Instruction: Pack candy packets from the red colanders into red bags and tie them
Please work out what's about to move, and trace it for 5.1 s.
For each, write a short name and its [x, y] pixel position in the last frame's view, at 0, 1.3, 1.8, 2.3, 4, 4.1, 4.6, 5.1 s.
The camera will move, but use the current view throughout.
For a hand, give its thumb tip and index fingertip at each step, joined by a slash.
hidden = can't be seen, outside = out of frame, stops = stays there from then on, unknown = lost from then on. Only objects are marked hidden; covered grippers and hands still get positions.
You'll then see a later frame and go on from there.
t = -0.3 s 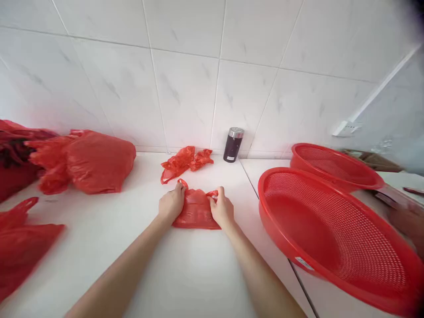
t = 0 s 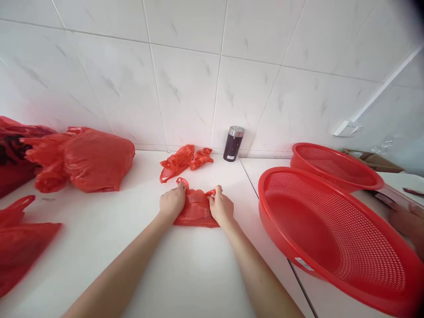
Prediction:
red plastic bag with candy: [196, 208] [194, 210] [143, 236] outside hidden hidden hidden hidden
red plastic bag: [202, 158] [202, 158] [202, 158] [202, 158] [216, 195] [211, 193] [197, 200] [188, 198]
left hand: [186, 194]/[182, 190] [162, 177]/[161, 178] [165, 210]/[155, 209] unknown
right hand: [211, 197]/[213, 194] [218, 192]/[225, 199] [219, 189]/[220, 191] [216, 194]/[216, 194] [226, 186]/[230, 187] [226, 186]/[230, 187] [221, 187]/[215, 179] [223, 228]/[214, 204]

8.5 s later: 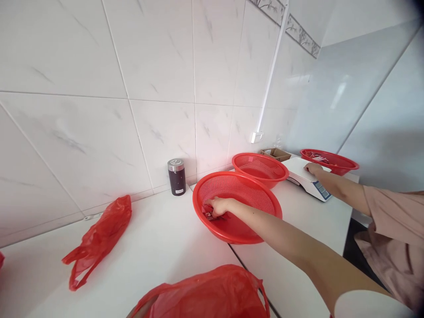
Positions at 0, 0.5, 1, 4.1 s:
red plastic bag: hidden hidden [203, 296] outside
right hand: [210, 214]/[211, 210] [211, 210]/[211, 206] [207, 230]/[201, 216] [172, 246]/[165, 227]

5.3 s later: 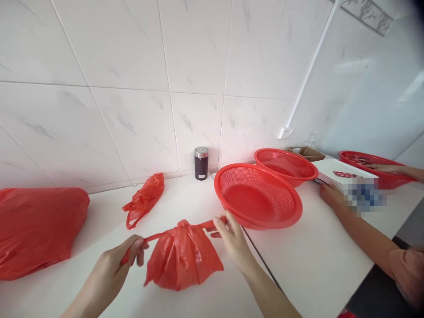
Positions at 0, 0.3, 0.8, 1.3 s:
left hand: [146, 240]/[145, 260] [162, 229]/[168, 233] [178, 225]/[173, 233] [151, 224]/[147, 243]
right hand: [214, 218]/[219, 228] [203, 234]/[211, 229] [203, 244]/[203, 243] [217, 245]/[226, 264]

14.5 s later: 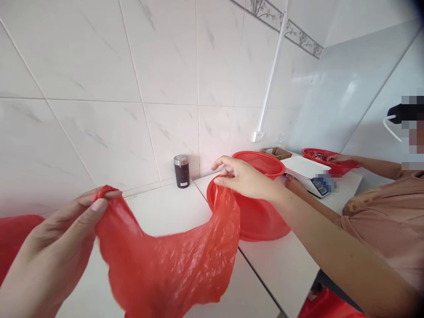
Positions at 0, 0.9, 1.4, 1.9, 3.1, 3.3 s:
red plastic bag: [174, 265] [161, 246] [167, 253] [166, 257] [174, 281] [170, 284]
left hand: [107, 200]/[115, 195] [158, 200]/[157, 214] [146, 231]/[159, 224] [150, 232]/[163, 224] [163, 241]/[161, 254] [159, 236]/[155, 255]
right hand: [218, 177]/[215, 170] [162, 209]/[159, 209] [170, 211]/[162, 205] [166, 228]/[161, 239] [176, 251]/[183, 238] [181, 273]/[176, 244]

